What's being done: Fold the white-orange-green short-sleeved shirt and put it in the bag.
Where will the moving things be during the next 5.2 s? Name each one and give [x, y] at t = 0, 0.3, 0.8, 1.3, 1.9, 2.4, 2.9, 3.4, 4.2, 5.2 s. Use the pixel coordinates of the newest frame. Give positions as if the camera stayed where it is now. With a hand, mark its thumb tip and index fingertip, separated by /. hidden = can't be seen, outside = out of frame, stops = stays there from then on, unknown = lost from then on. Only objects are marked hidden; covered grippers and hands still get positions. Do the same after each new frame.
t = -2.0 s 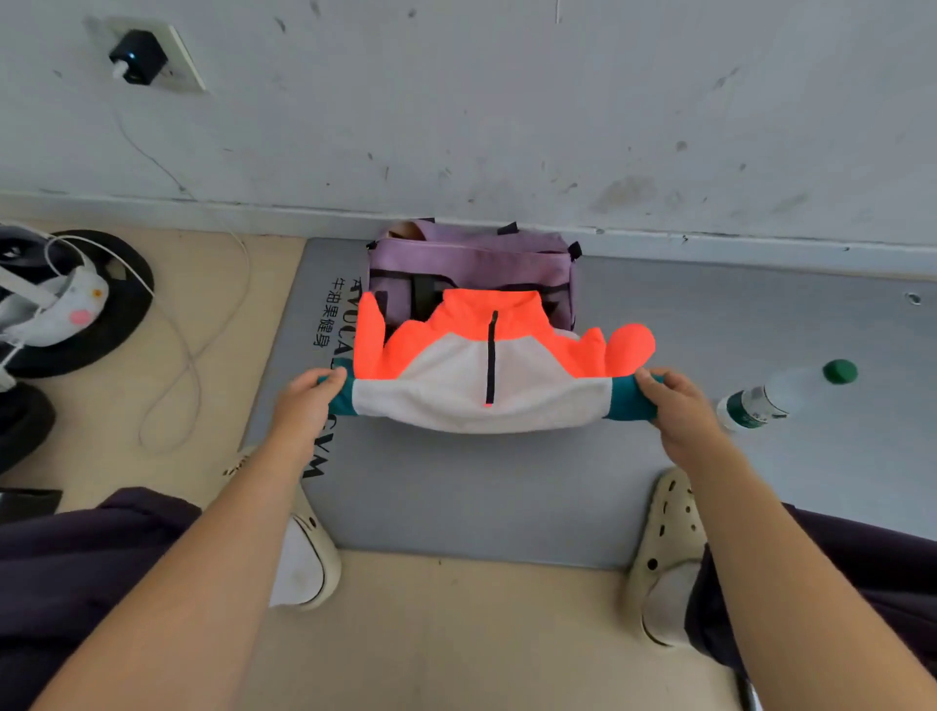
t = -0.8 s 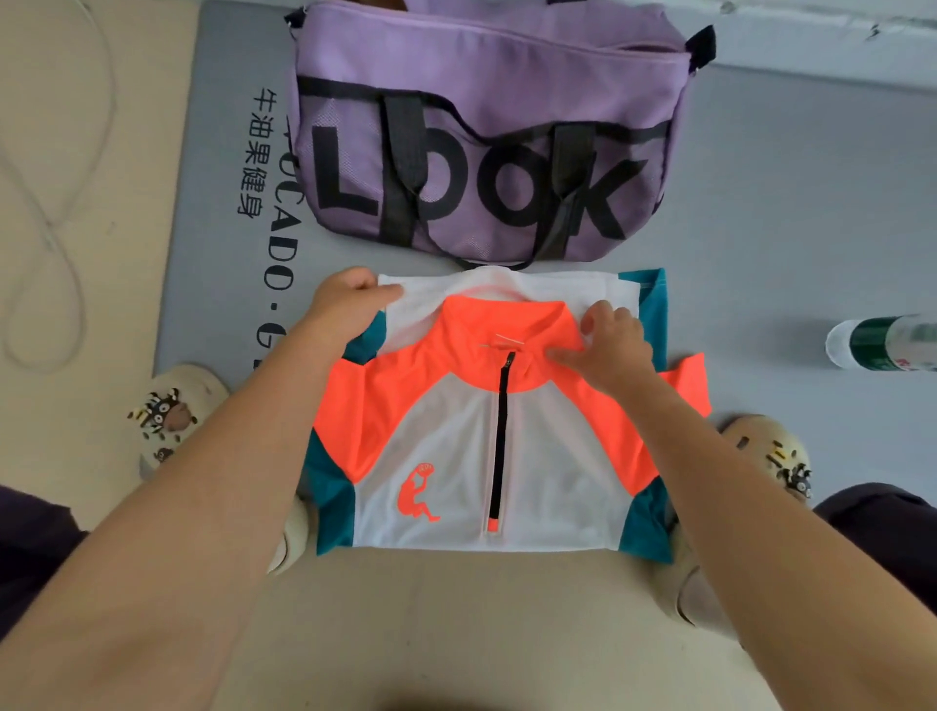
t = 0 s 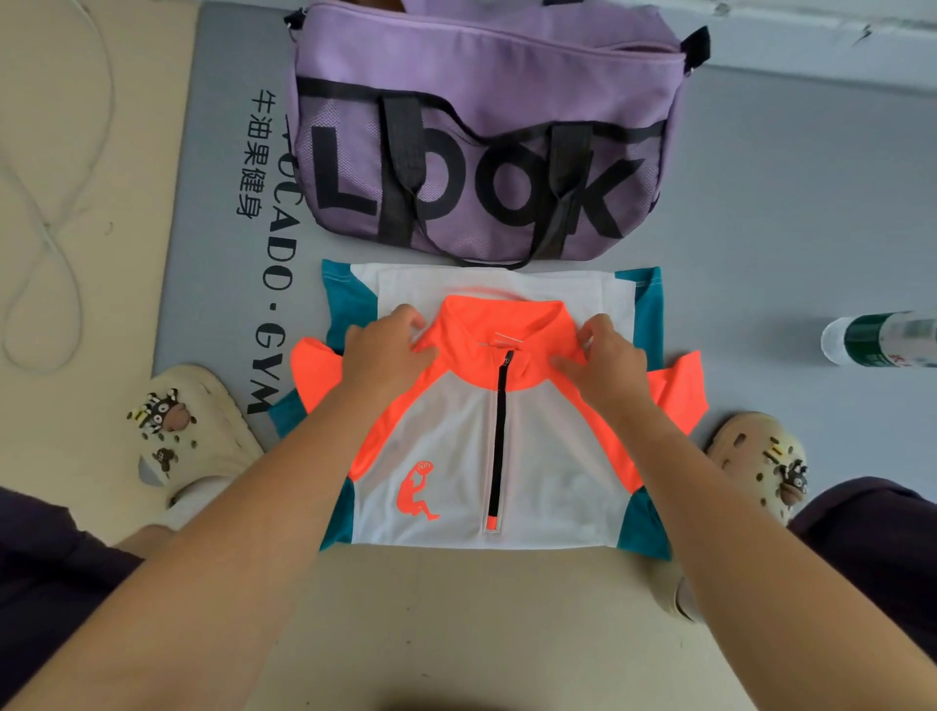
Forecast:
white, orange and green shirt: [495, 412] [498, 410] [492, 398] [490, 398] [498, 408] [482, 396] [482, 398] [484, 398] [476, 395] [495, 401]
left hand: [435, 344]/[419, 331] [427, 344]/[409, 350] [469, 369]/[468, 326] [511, 416]/[499, 358] [532, 366]/[552, 404] [545, 392]/[541, 412] [517, 419]/[517, 423] [523, 445]/[519, 428] [511, 440]/[506, 434] [365, 374]/[342, 340]
right hand: [555, 359]/[585, 346] [569, 357]/[594, 359] [571, 338]/[594, 326] [695, 355]/[705, 369] [602, 343]/[600, 374] [610, 349]/[593, 324] [634, 341]/[639, 338] [608, 451]/[638, 473] [596, 437]/[628, 442] [482, 410]/[493, 352]

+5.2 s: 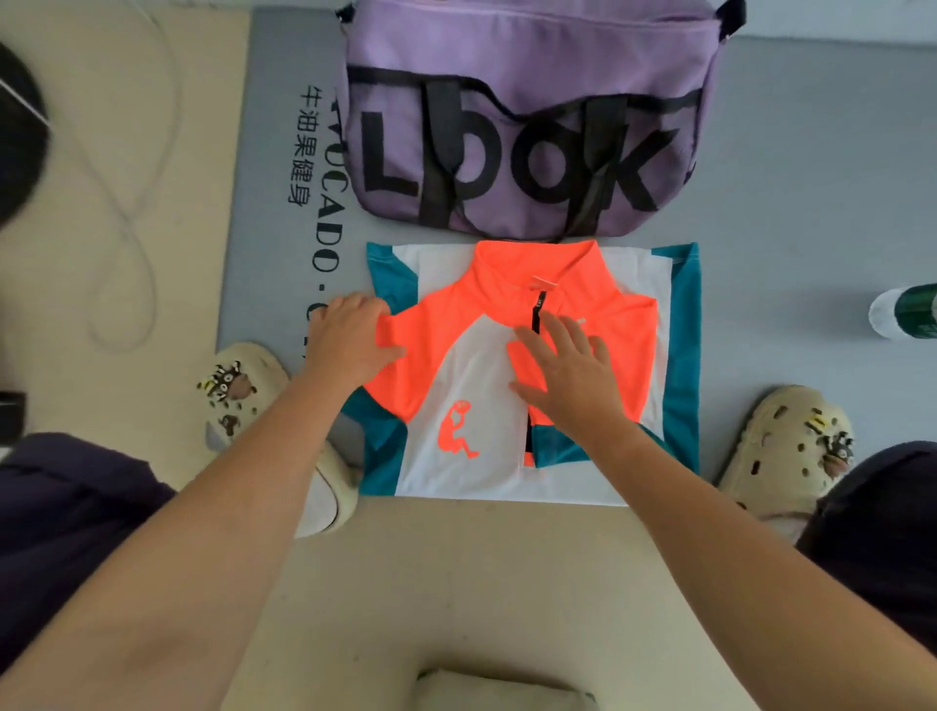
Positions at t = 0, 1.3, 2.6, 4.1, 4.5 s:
left hand: [403, 349]/[382, 318] [423, 341]/[423, 317] [443, 375]/[424, 362] [563, 418]/[565, 381] [681, 419]/[653, 435]
right hand: [515, 382]/[524, 327] [489, 367]/[502, 368] [558, 352]/[549, 328] [652, 457]/[686, 461] [656, 453]/[644, 437]

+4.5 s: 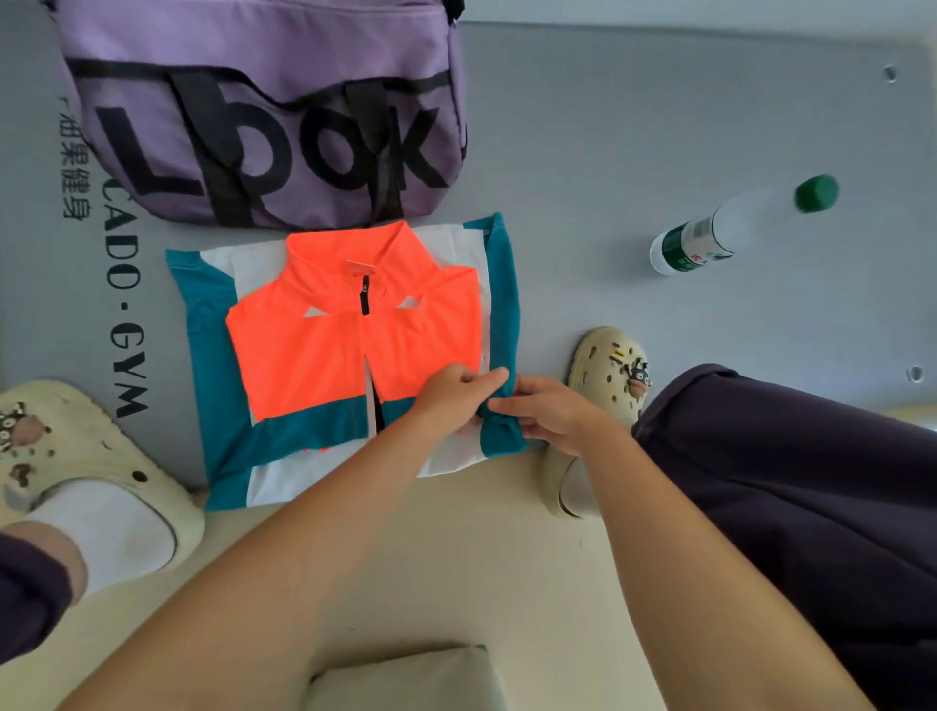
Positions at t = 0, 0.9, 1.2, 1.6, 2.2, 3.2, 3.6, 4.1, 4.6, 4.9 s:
white, orange and green shirt: [354, 359] [299, 362] [254, 373] [269, 369] [309, 383] [367, 337] [371, 339] [365, 343] [372, 379] [370, 384]
left hand: [503, 372]/[485, 392] [352, 351]/[363, 356] [241, 392]/[230, 399] [221, 401]/[209, 420] [267, 325]/[246, 304] [332, 317]/[313, 283] [346, 328]/[319, 282] [338, 335]/[289, 279] [333, 348]/[273, 312] [331, 383]/[300, 398]
right hand: [489, 407]/[482, 396] [347, 281]/[366, 277] [189, 297]/[206, 287] [335, 354]/[356, 361] [374, 378]/[371, 366] [472, 312]/[496, 325] [490, 339]/[508, 341] [377, 281]/[395, 266] [423, 384]/[450, 401] [421, 383]/[444, 388]

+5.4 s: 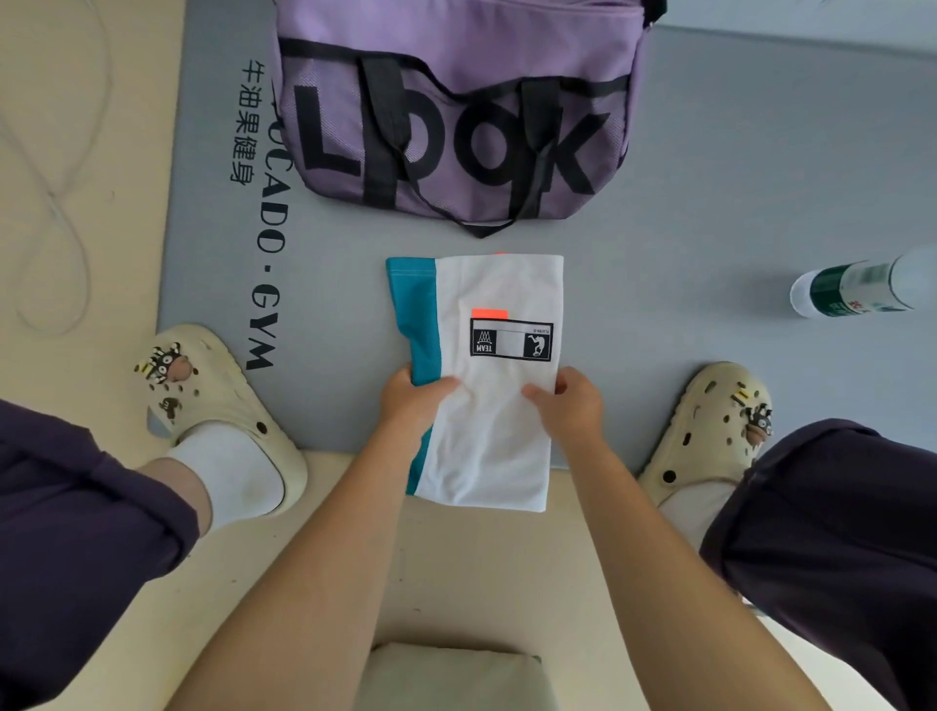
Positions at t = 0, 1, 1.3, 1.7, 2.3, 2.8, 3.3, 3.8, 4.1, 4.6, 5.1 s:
white, orange and green shirt: [480, 381] [482, 281] [483, 287] [497, 360] [481, 327] [480, 329] [484, 332] [482, 341] [482, 339] stops
left hand: [456, 380]/[444, 378] [434, 289]/[430, 236] [425, 276]/[416, 253] [432, 304]/[439, 294] [421, 339]/[391, 339] [433, 368]/[437, 388] [455, 392]/[449, 383] [456, 394]/[449, 414] [450, 388]/[449, 401] [423, 328]/[423, 317] [389, 340]/[376, 349]
right hand: [530, 387]/[544, 391] [552, 287]/[545, 248] [572, 280]/[569, 253] [573, 265]/[565, 263] [537, 338]/[567, 366] [546, 370]/[549, 413] [523, 375]/[518, 379] [519, 388]/[521, 398] [539, 371]/[539, 394] [575, 326]/[575, 340] [543, 338]/[573, 361]

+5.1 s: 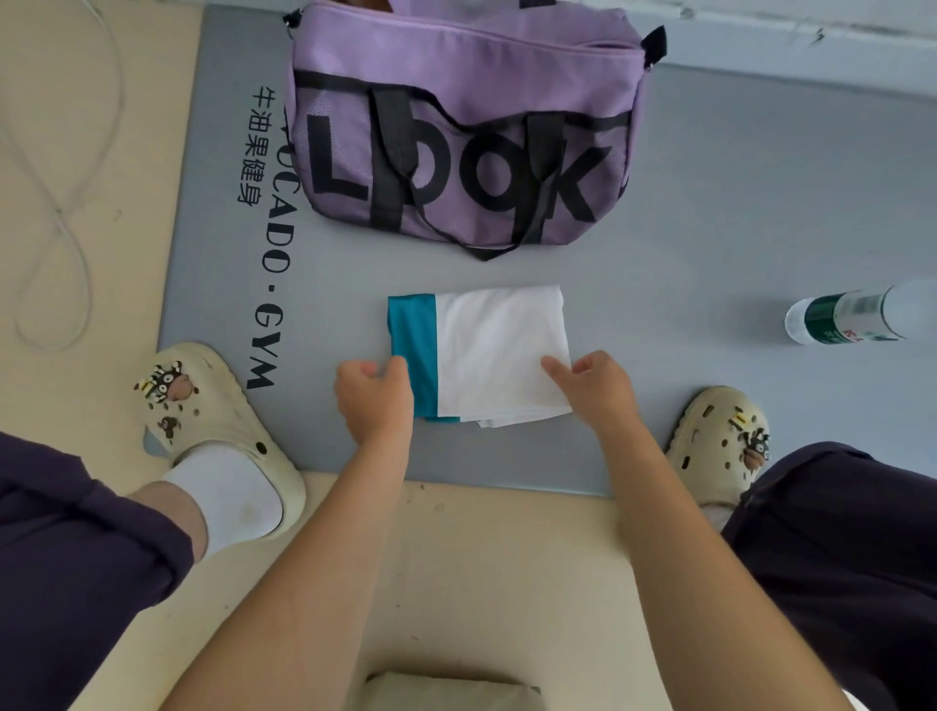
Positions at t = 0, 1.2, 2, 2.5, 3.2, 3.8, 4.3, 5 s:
white, orange and green shirt: [480, 355] [483, 374] [485, 384] [473, 91] [494, 210] [536, 332] [488, 476] [495, 372]
purple duffel bag: [466, 125] [466, 125] [466, 125] [468, 155] [478, 182] [481, 401] stops
left hand: [392, 361]/[379, 369] [430, 337]/[424, 343] [462, 358]/[437, 369] [433, 47]/[407, 43] [427, 164]/[407, 143] [444, 292]/[430, 285] [456, 442]/[412, 414] [449, 338]/[417, 318]
right hand: [545, 360]/[574, 383] [540, 327]/[576, 340] [526, 350]/[547, 376] [556, 51]/[558, 69] [578, 168]/[590, 175] [686, 291]/[659, 298] [541, 432]/[574, 431] [552, 362]/[578, 353]

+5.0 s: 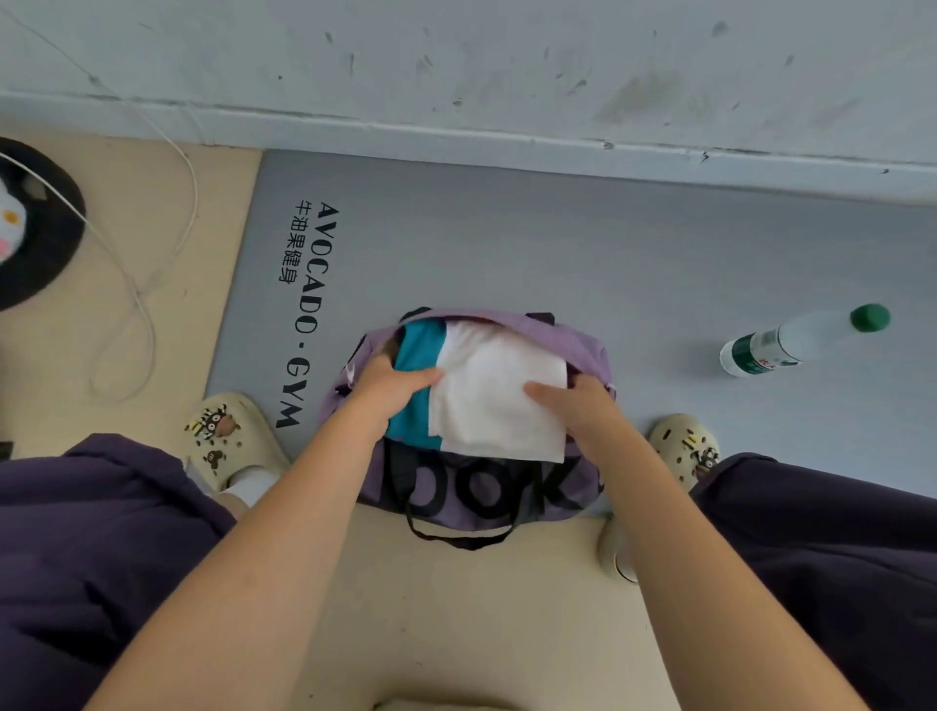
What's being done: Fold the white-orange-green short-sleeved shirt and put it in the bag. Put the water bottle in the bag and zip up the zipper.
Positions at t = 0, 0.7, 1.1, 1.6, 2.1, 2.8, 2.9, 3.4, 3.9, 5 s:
white, orange and green shirt: [480, 390] [475, 318] stops
purple duffel bag: [471, 428] [481, 427] [471, 438] [504, 376] [513, 369] [498, 362] [492, 359] [498, 356] [498, 368] [498, 368]
water bottle with green cap: [794, 343] [794, 343] [794, 343] [794, 343] [794, 343] [656, 316] [645, 320] [682, 324] [564, 266] [512, 308]
left hand: [444, 366]/[420, 355] [440, 414]/[390, 420] [410, 412]/[377, 382] [429, 332]/[377, 311] [669, 321]/[658, 348] [617, 341]/[601, 323] [612, 335]/[596, 317] [606, 316]/[597, 314] [580, 316]/[556, 285] [492, 400]/[496, 410]
right hand: [524, 382]/[547, 380] [514, 446]/[569, 451] [556, 433]/[600, 454] [621, 342]/[661, 335] [865, 323]/[918, 303] [663, 338]/[694, 302] [648, 332]/[678, 299] [680, 288]/[698, 310] [596, 235]/[577, 245] [478, 315]/[485, 302]

